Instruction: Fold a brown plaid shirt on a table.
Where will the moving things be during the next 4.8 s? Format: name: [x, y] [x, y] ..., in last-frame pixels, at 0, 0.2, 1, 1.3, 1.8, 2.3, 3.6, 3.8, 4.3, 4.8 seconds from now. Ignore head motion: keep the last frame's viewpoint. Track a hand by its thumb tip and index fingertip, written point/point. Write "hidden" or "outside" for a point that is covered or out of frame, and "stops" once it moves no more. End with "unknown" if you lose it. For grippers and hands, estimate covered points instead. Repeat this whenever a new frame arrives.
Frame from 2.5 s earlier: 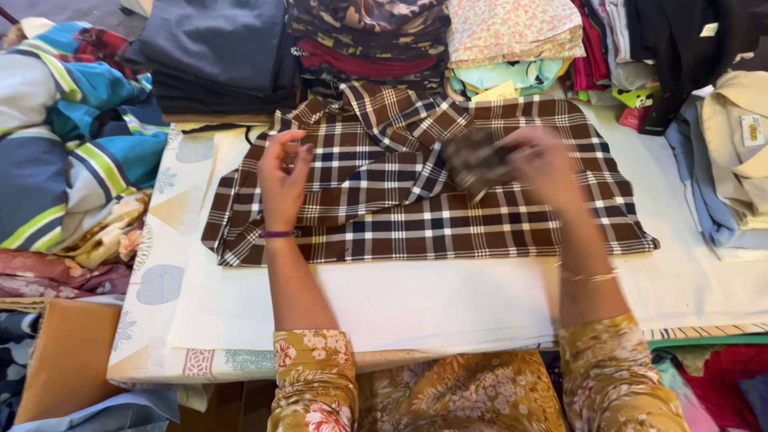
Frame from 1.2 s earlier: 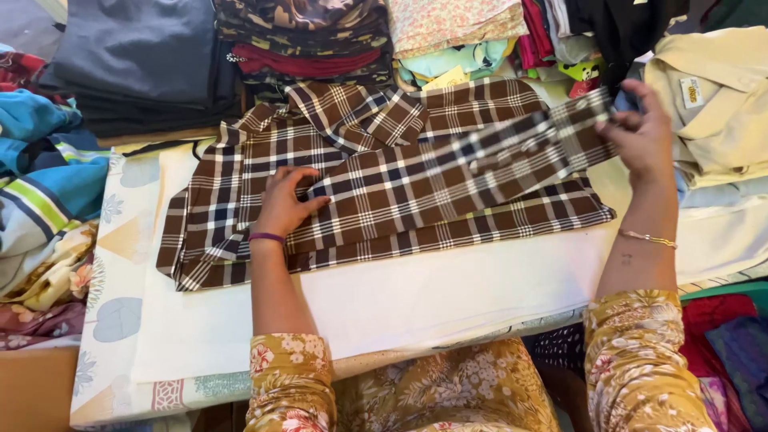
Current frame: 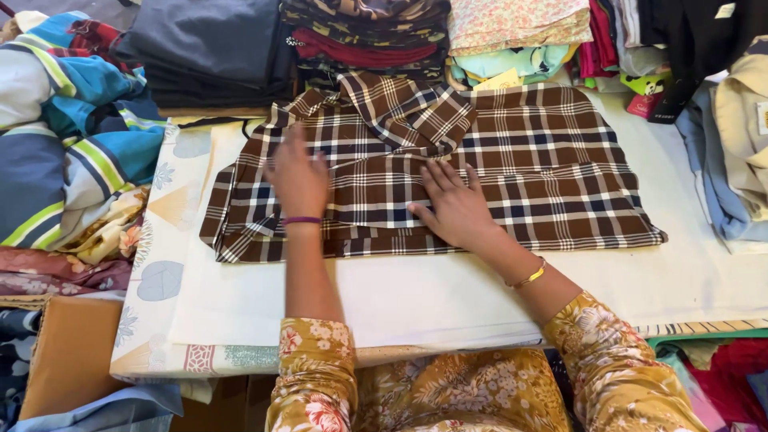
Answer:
brown plaid shirt: [426, 178] [426, 178] [426, 178] [426, 178] [426, 178] [444, 169] [442, 190] [444, 190] [453, 197] [450, 203]
left hand: [323, 158]/[299, 126] [394, 173]/[387, 143] [379, 169]/[372, 146] [389, 168]/[382, 141] [338, 159]/[321, 141] [373, 153]/[365, 129] [370, 201]/[380, 172] [337, 161]/[337, 124] [338, 157]/[339, 159] [284, 162]/[250, 158]
right hand: [410, 210]/[421, 169] [400, 202]/[408, 163] [420, 184]/[428, 150] [423, 181]/[433, 143] [412, 193]/[420, 156] [442, 128]/[447, 120] [592, 163]/[587, 144] [598, 161]/[593, 141] [603, 160]/[598, 123] [595, 141]/[593, 133]

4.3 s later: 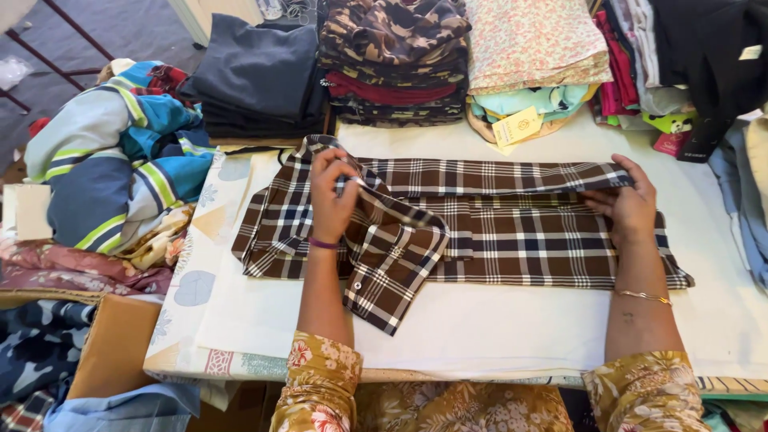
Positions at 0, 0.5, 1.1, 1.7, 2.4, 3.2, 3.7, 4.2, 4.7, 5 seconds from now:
brown plaid shirt: [458, 222] [457, 228] [442, 230] [437, 225] [446, 216] [446, 216] [446, 216] [416, 215] [427, 228] [429, 228]
left hand: [351, 179]/[352, 181] [308, 182]/[280, 178] [306, 185]/[299, 171] [314, 183]/[310, 171] [293, 170]/[283, 149] [324, 165]/[319, 156] [314, 164]/[320, 161] [303, 160]/[316, 161] [297, 168]/[312, 169] [294, 168]/[310, 170]
right hand: [618, 194]/[612, 158] [609, 175]/[608, 168] [602, 196]/[622, 172] [490, 207]/[498, 179] [545, 187]/[567, 165] [568, 182]/[598, 161] [422, 264]/[442, 243] [367, 363]/[358, 366] [654, 318]/[634, 247] unknown

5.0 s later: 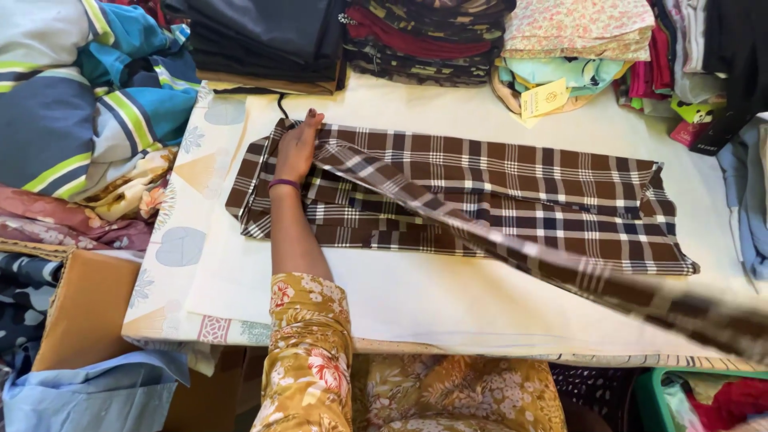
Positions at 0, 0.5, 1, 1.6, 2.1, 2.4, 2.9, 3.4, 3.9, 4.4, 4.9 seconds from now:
brown plaid shirt: [462, 198] [452, 197] [435, 200] [447, 197] [473, 188] [462, 186] [469, 188] [467, 190] [480, 185] stops
left hand: [311, 116]/[323, 119] [320, 143]/[319, 138] [385, 135]/[390, 116] [319, 128]/[304, 113] [347, 124]/[369, 123] [375, 157]/[345, 117] [314, 134]/[308, 131] [272, 150]/[247, 129] [453, 187]/[452, 156] [458, 205]/[457, 179] [459, 205]/[467, 173]

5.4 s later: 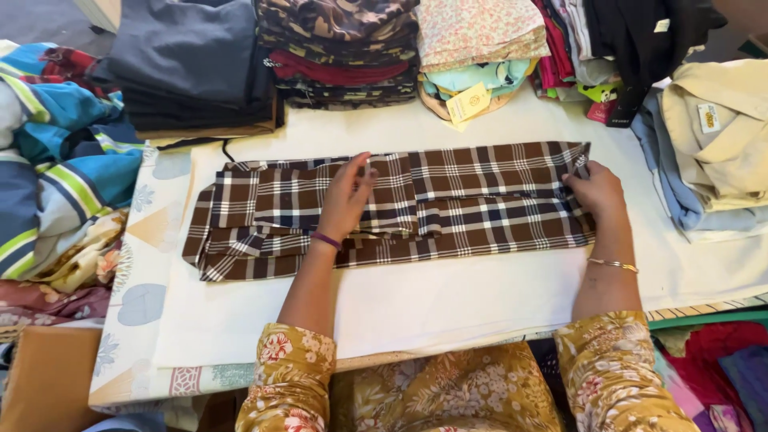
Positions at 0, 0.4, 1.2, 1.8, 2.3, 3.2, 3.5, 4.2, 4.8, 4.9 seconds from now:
brown plaid shirt: [396, 210] [360, 216] [325, 221] [323, 226] [320, 222] [382, 205] [382, 205] [387, 206] [393, 202] [394, 201]
left hand: [377, 178]/[369, 154] [308, 158]/[323, 150] [297, 200]/[281, 180] [335, 187]/[320, 169] [309, 186]/[286, 171] [408, 205]/[393, 174] [377, 191]/[353, 168] [393, 183]/[384, 163] [408, 174]/[398, 159] [404, 187]/[395, 168]
right hand: [562, 177]/[577, 175] [462, 134]/[464, 100] [386, 229]/[388, 188] [387, 216]/[387, 187] [407, 205]/[417, 172] [422, 200]/[418, 169] [457, 168]/[463, 146] [474, 182]/[480, 172] [488, 157]/[475, 132] [488, 157]/[473, 130]

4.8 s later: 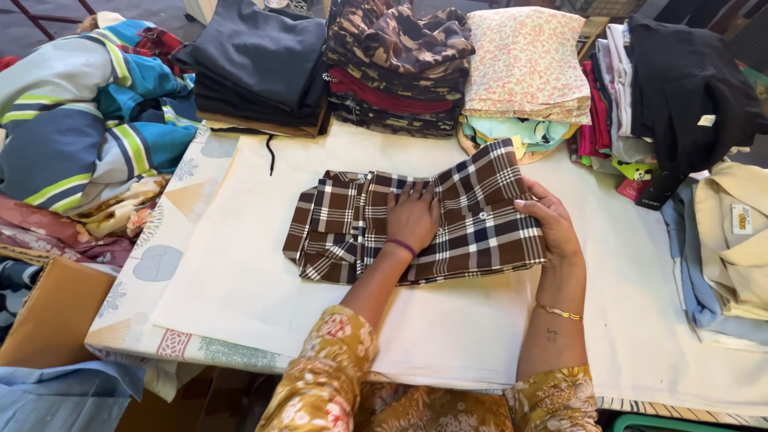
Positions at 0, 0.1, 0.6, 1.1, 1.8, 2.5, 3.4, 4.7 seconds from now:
brown plaid shirt: [414, 222] [416, 221] [378, 241] [377, 223] [377, 223] [384, 216] [446, 226] [441, 229]
left hand: [435, 201]/[429, 185] [429, 212]/[424, 192] [398, 207]/[420, 191] [427, 297]/[409, 287] [380, 192]/[371, 168] [418, 269]/[408, 215] [400, 222]/[385, 181] [424, 191]/[404, 170]
right hand: [517, 202]/[510, 175] [517, 202]/[508, 174] [396, 218]/[392, 183] [382, 242]/[392, 201] [414, 201]/[426, 180] [435, 222]/[445, 196] [484, 235]/[504, 195] [455, 198]/[476, 177]

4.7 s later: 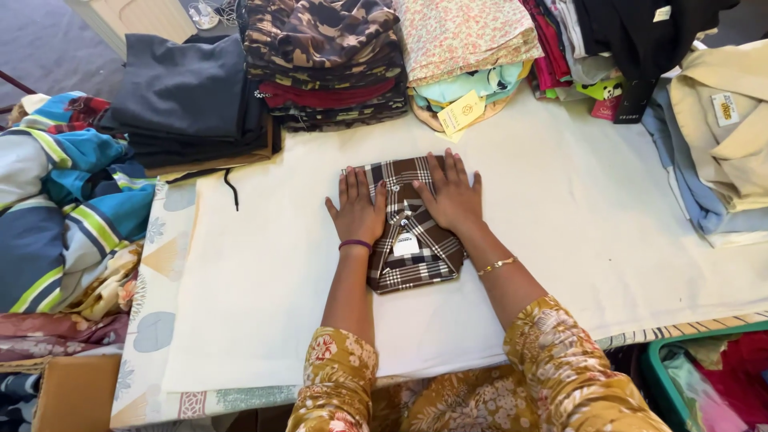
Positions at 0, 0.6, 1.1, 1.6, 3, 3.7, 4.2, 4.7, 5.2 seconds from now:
brown plaid shirt: [406, 222] [406, 222] [408, 219] [417, 207] [426, 222] [426, 222] [426, 222] [429, 213] [421, 211]
left hand: [382, 185]/[358, 169] [366, 191]/[344, 191] [370, 194]/[364, 192] [365, 190]/[349, 164] [376, 197]/[356, 175] [412, 196]/[399, 170] [379, 195]/[355, 180] [372, 188]/[363, 185] [373, 186]/[354, 170]
right hand: [414, 183]/[432, 153] [444, 186]/[470, 168] [447, 186]/[465, 169] [456, 173]/[471, 154] [467, 174]/[488, 152] [439, 182]/[454, 154] [460, 177]/[483, 169] [460, 181]/[462, 172] [456, 210]/[447, 195]

